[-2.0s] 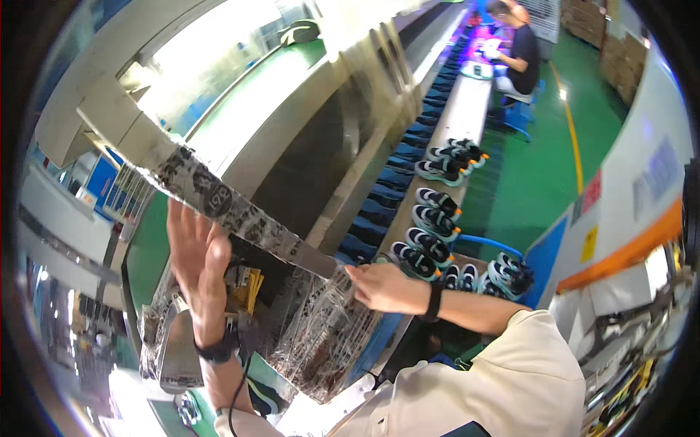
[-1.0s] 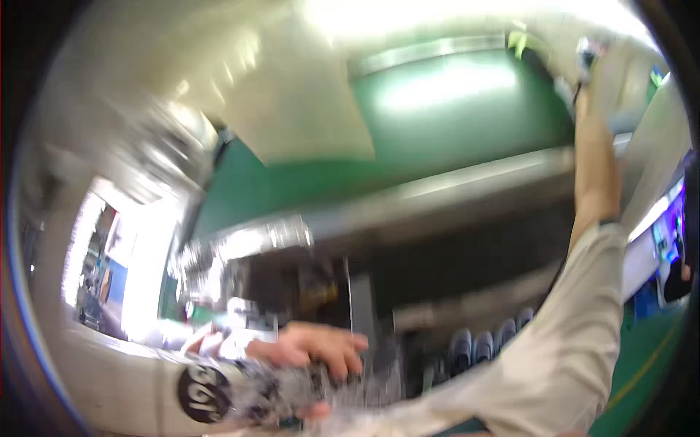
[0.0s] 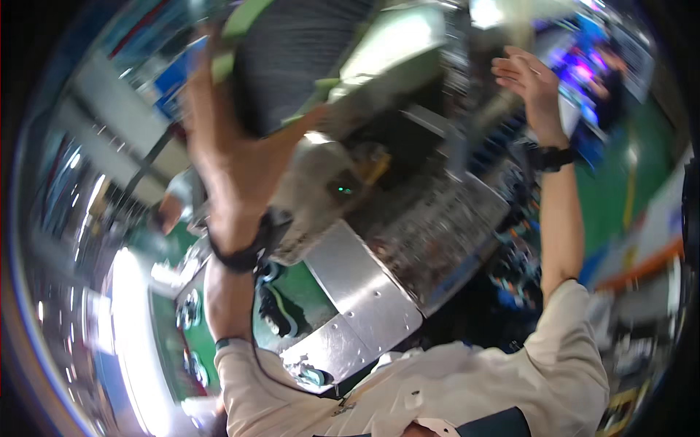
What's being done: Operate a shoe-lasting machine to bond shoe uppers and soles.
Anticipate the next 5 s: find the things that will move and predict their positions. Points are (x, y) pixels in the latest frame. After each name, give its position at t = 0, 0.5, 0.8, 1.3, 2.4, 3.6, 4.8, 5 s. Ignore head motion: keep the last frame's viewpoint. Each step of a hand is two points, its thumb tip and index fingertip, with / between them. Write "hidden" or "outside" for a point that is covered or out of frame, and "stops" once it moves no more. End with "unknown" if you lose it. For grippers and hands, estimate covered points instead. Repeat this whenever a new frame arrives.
black sneaker with lime and blue sole: (290, 60) (614, 411) hidden hidden (611, 413) (611, 413) hidden hidden
black sneaker with lime and blue sole: hidden hidden hidden hidden (604, 345) (563, 360) (389, 374) (328, 345)
left hand: (312, 115)/(230, 39) (601, 357)/(606, 319) unknown
right hand: (512, 56)/(499, 49) (570, 415)/(620, 371) unknown

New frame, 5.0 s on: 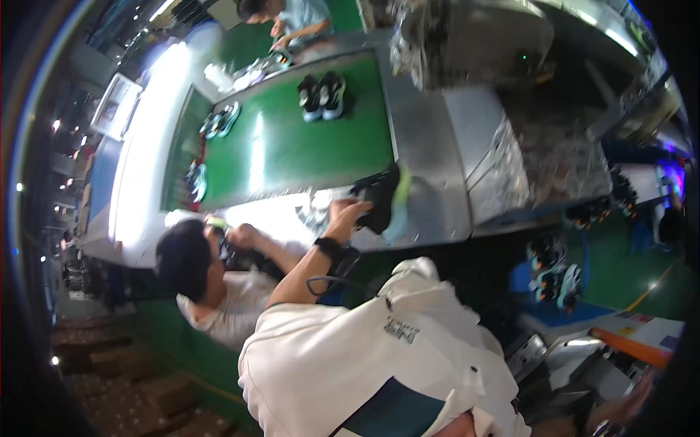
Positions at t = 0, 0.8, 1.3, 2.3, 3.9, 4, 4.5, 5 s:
black sneaker with lime and blue sole: (382, 201) (328, 131) stops
black sneaker with lime and blue sole: hidden hidden hidden outside (563, 338) (561, 328) (551, 310) (423, 238)
left hand: (367, 204)/(364, 210) (355, 152)/(349, 148) (465, 99)/(495, 120) outside (556, 334)/(557, 317) (549, 323)/(555, 303) (517, 307)/(537, 294) (391, 243)/(399, 233)
right hand: (653, 352)/(660, 347) outside unknown

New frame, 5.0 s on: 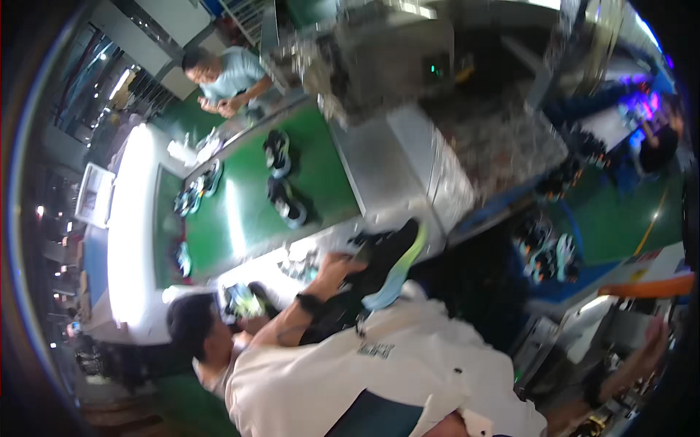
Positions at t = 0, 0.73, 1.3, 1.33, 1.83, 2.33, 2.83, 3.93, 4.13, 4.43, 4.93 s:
black sneaker with lime and blue sole: (387, 262) (312, 184) hidden hidden hidden hidden hidden hidden (318, 197) stops
black sneaker with lime and blue sole: hidden outside (638, 227) (633, 283) outside outside (563, 432) (575, 424) (575, 424) hidden hidden
black sneaker with lime and blue sole: hidden hidden hidden hidden hidden (574, 426) (592, 399) (561, 323) (504, 295) (400, 246) (308, 151)
left hand: (358, 275)/(365, 263) (321, 202)/(316, 197) (551, 176)/(566, 220) (571, 227)/(567, 268) outside (565, 424)/(573, 417) (589, 373)/(593, 371) (533, 311)/(533, 303) (477, 291)/(476, 284) (384, 250)/(384, 251) (310, 145)/(294, 143)
right hand: (656, 330)/(661, 322) outside (650, 216)/(674, 183) (649, 271)/(678, 248) outside outside outside (521, 350)/(528, 350) (518, 350)/(532, 350) (524, 356)/(541, 353) (530, 342)/(544, 336)

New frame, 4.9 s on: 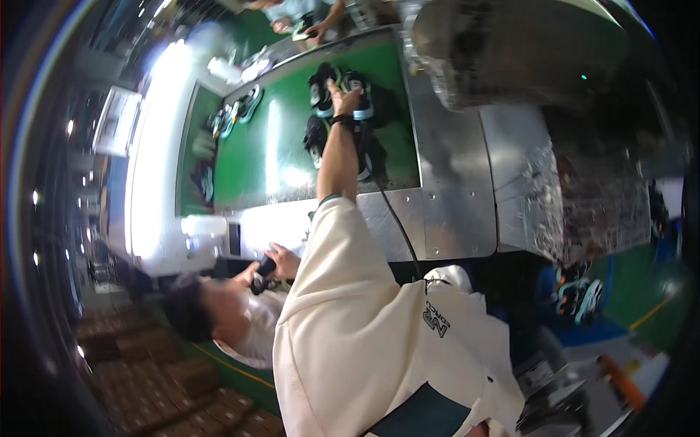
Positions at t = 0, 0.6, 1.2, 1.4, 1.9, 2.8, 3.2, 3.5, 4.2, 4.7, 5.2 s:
black sneaker with lime and blue sole: (358, 96) (418, 110) (418, 110) hidden hidden hidden hidden hidden hidden hidden hidden
pair of black and turquoise sneakers: (578, 281) (578, 281) (578, 281) (578, 281) (578, 281) (572, 318) (549, 329) (540, 306) (552, 286) (551, 298) (553, 293)
pair of black and turquoise sneakers: (592, 311) (592, 311) (592, 311) (592, 311) (581, 308) (568, 337) (519, 335) (504, 335) (482, 332) (499, 336) (512, 336)
pair of black and turquoise sneakers: (572, 303) (572, 303) (572, 303) (572, 303) (572, 303) (572, 303) (572, 303) (564, 301) (538, 345) (534, 347) (543, 342)
left hand: (360, 89)/(342, 82) (497, 290)/(510, 282) (534, 324)/(544, 316) (545, 314)/(557, 303) (551, 288)/(566, 282) (568, 323)/(564, 319) (540, 337)/(536, 334) (535, 324)/(526, 310) (541, 310)/(538, 303) (545, 321)/(539, 318) (554, 315)/(540, 309)
right hand: (522, 367)/(536, 367) (489, 390)/(513, 397) (519, 386)/(527, 388) (580, 350)/(582, 344) (568, 333)/(577, 323) (567, 362)/(562, 358) (583, 322)/(582, 314) (542, 308)/(549, 304) (529, 360)/(534, 353) (607, 303)/(609, 291) (607, 259)/(613, 241)

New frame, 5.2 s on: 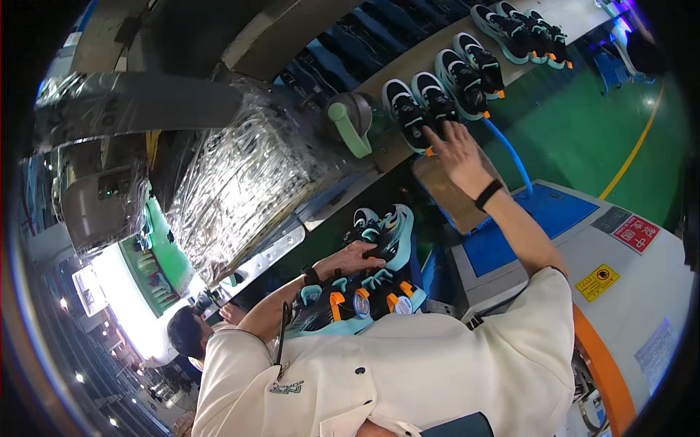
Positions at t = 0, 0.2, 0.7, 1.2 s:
pair of black and turquoise sneakers: (420, 109) (420, 109) (424, 111) (492, 132)
right hand: (442, 150)/(431, 126) (430, 159)/(421, 134) (417, 138)/(426, 130) (486, 109)/(493, 85)

